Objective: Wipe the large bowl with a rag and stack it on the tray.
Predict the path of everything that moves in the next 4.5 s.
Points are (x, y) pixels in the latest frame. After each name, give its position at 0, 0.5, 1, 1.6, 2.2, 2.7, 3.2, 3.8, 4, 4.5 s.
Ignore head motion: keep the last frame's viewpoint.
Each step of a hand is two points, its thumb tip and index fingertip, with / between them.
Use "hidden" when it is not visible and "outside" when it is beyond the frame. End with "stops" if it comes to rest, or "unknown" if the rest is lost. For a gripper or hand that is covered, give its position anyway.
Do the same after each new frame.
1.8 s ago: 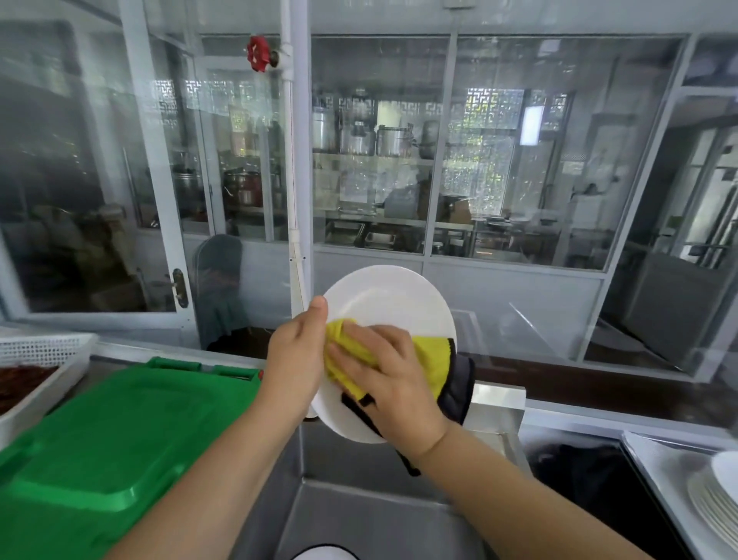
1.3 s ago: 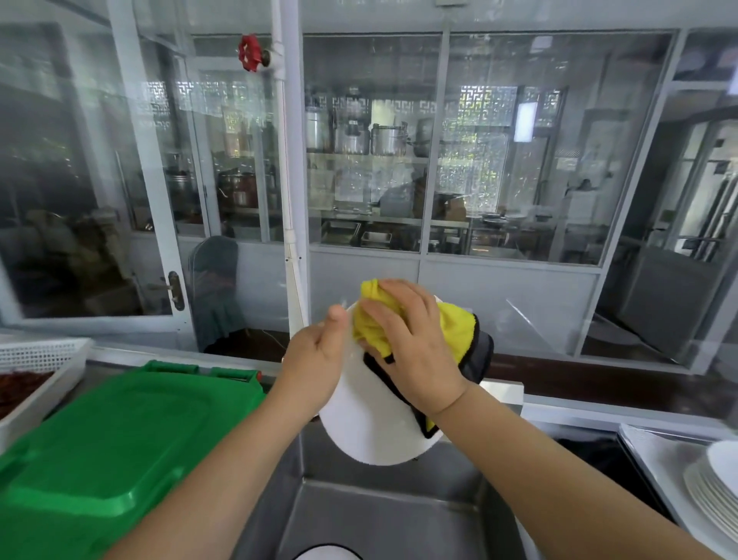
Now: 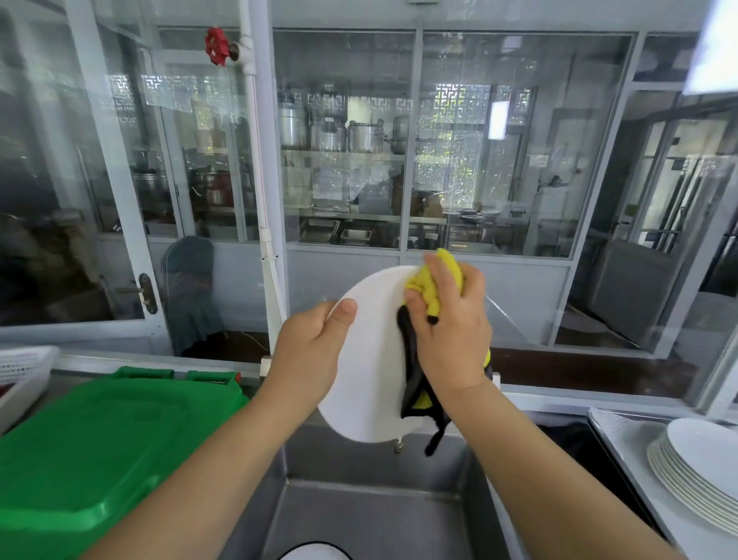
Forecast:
small white plate: (383, 354) (377, 382) (386, 347) (400, 374) (391, 333) (380, 316) (374, 336) (368, 350) (359, 360) (369, 341)
yellow and black rag: (432, 337) (430, 353) (437, 338) (445, 342) (444, 356) (428, 391) (457, 353) (441, 369) (430, 400) (418, 371)
left hand: (351, 295)/(345, 337) (360, 303)/(361, 336) (341, 295)/(336, 340) (361, 305)/(380, 339) (329, 295)/(355, 309) (307, 283)/(327, 296) (305, 299)/(329, 312) (339, 309)/(357, 342) (341, 329)/(344, 343) (330, 321)/(334, 319)
right hand: (411, 288)/(425, 256) (390, 318)/(402, 284) (414, 284)/(432, 254) (378, 310)/(398, 262) (401, 311)/(424, 280) (377, 386)/(372, 351) (439, 306)/(460, 269) (415, 353)/(403, 322) (386, 378)/(372, 362) (386, 336)/(415, 295)

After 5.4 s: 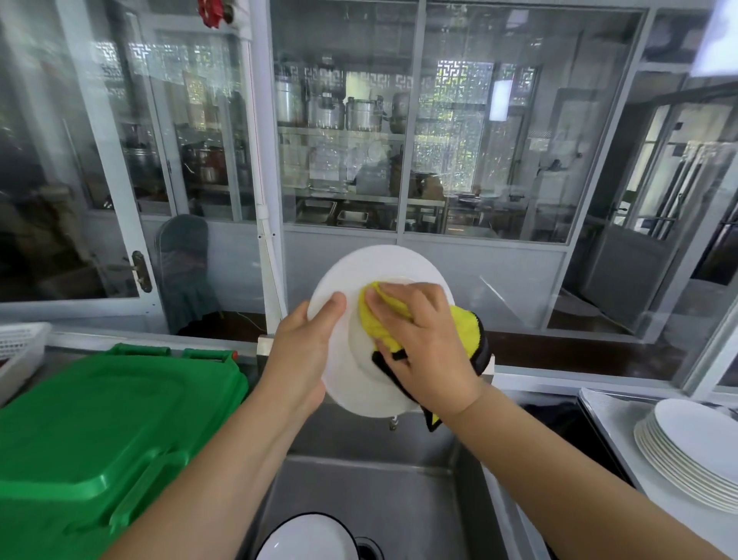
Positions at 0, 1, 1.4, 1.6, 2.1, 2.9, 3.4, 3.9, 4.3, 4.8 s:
small white plate: (382, 330) (380, 324) (387, 337) (382, 349) (392, 323) (386, 368) (360, 292) (374, 298) (332, 298) (308, 337)
yellow and black rag: (429, 342) (439, 333) (458, 356) (451, 350) (449, 337) (438, 351) (427, 356) (400, 377) (418, 376) (345, 370)
left hand: (341, 292)/(346, 298) (361, 300)/(365, 295) (375, 300)/(371, 286) (380, 309)/(376, 308) (382, 288)/(380, 284) (396, 318)/(390, 330) (303, 262)/(311, 257) (317, 288)/(335, 293) (269, 284)/(282, 279) (255, 300)/(266, 301)
right hand: (378, 335)/(372, 292) (439, 264)/(434, 259) (453, 286)/(451, 283) (435, 288)/(434, 265) (458, 262)/(451, 264) (375, 293)/(374, 265) (421, 311)/(436, 270) (343, 363)/(329, 332) (404, 349)/(393, 321) (298, 353)/(284, 322)

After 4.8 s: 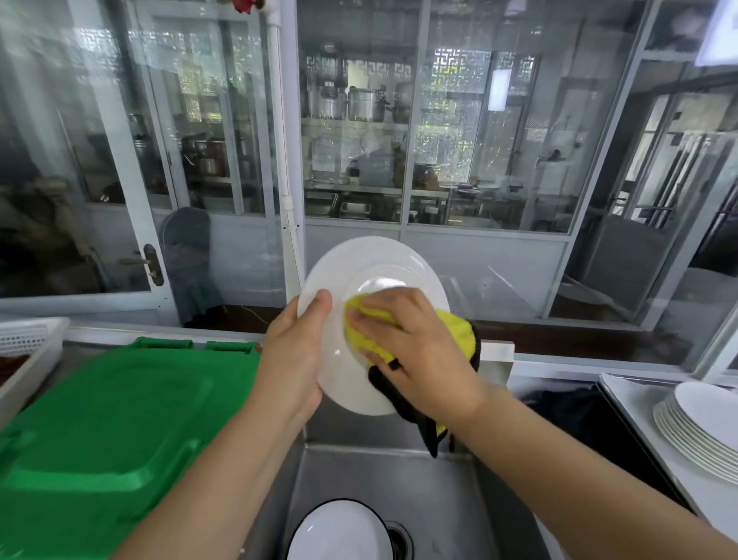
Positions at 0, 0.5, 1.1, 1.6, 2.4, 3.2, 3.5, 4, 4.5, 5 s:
small white plate: (374, 324) (377, 359) (505, 396) (711, 424) (726, 420) (712, 421) (710, 411) stops
yellow and black rag: (417, 356) (419, 368) (586, 413) outside outside outside outside (720, 445) (455, 510) (412, 532)
left hand: (324, 289)/(336, 289) (330, 319)/(337, 315) (494, 350)/(511, 349) outside outside outside outside (569, 478)/(555, 469) (339, 556)/(329, 558) outside
right hand: (368, 340)/(354, 310) (401, 338)/(397, 312) (581, 361)/(577, 339) outside outside outside outside (712, 414)/(692, 401) (445, 474)/(437, 463) (411, 500)/(405, 488)

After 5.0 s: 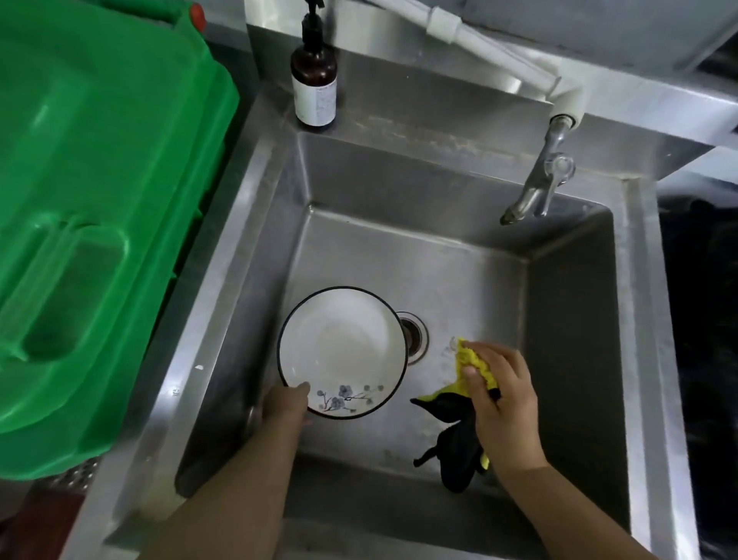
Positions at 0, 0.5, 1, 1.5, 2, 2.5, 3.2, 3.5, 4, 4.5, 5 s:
yellow and black rag: (460, 413) (484, 417) (524, 436) (678, 459) hidden hidden hidden hidden hidden hidden hidden
large black-rimmed floral bowl: (343, 352) (341, 352) (341, 353) (469, 291) hidden hidden hidden hidden hidden hidden hidden
left hand: (310, 389)/(304, 388) (298, 385)/(288, 391) (287, 375)/(289, 379) (367, 266)/(368, 293) unknown
right hand: (467, 366)/(462, 346) (495, 373)/(493, 350) (543, 384)/(542, 361) (718, 379)/(721, 348) unknown

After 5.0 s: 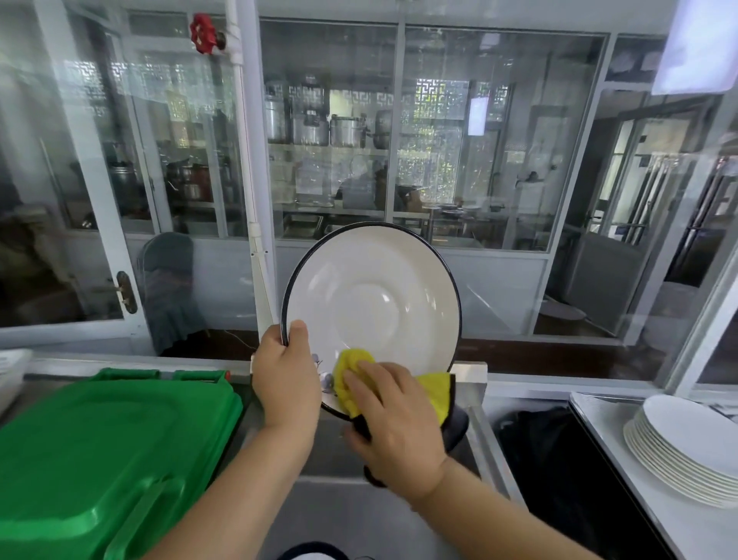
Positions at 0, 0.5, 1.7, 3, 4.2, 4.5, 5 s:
yellow and black rag: (398, 404) (441, 376) (431, 371) (471, 354) (416, 372) (445, 393) (437, 416)
large black-rimmed floral bowl: (371, 322) (386, 311) (384, 301) (391, 330) (397, 357) (377, 361) (381, 356)
left hand: (293, 321)/(304, 344) (316, 282)/(323, 289) (350, 352)/(343, 322) (325, 330)/(329, 332) (330, 374)/(345, 344) (314, 369)/(329, 346) (321, 366)/(336, 342)
right hand: (348, 425)/(351, 372) (404, 377)/(393, 372) (382, 360)/(373, 361) (431, 364)/(417, 365) (368, 367)/(364, 349) (408, 412)/(403, 403) (419, 424)/(390, 400)

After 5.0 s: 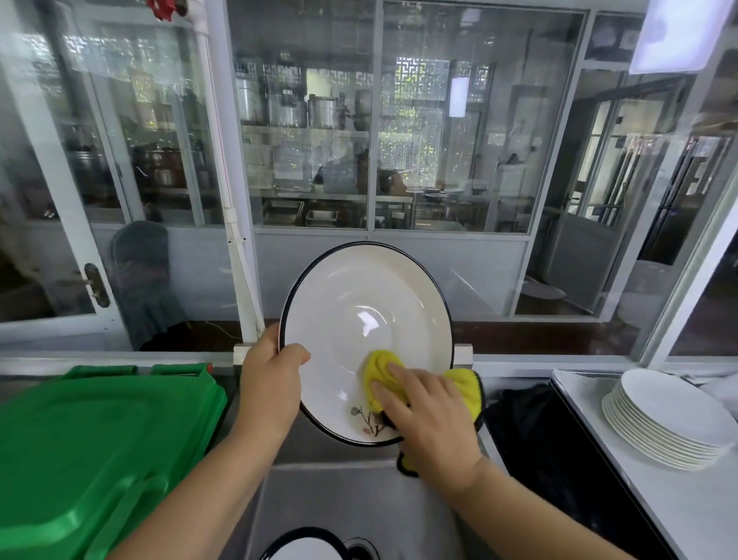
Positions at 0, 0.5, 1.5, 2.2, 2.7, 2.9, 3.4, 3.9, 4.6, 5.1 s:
yellow and black rag: (424, 402) (445, 403) (418, 362) (405, 331) (439, 351) (433, 356) (416, 354) (402, 356) (423, 318) (460, 348)
large black-rimmed floral bowl: (367, 343) (381, 359) (373, 392) (375, 395) (370, 360) (359, 338) (344, 327) (338, 332) (347, 338) (359, 364)
left hand: (304, 356)/(319, 331) (351, 403)/(314, 318) (362, 379)/(363, 356) (382, 375)/(378, 357) (356, 363)/(351, 332) (334, 341)/(323, 313) (296, 317)/(296, 300) (295, 330)/(293, 304) (329, 353)/(327, 319) (296, 388)/(321, 349)
right hand: (407, 410)/(377, 387) (416, 417)/(397, 412) (395, 352)/(391, 321) (351, 333)/(349, 314) (434, 293)/(434, 277) (434, 301)/(439, 277) (398, 354)/(373, 341) (376, 364)/(355, 344) (402, 279)/(417, 242) (422, 320)/(437, 285)

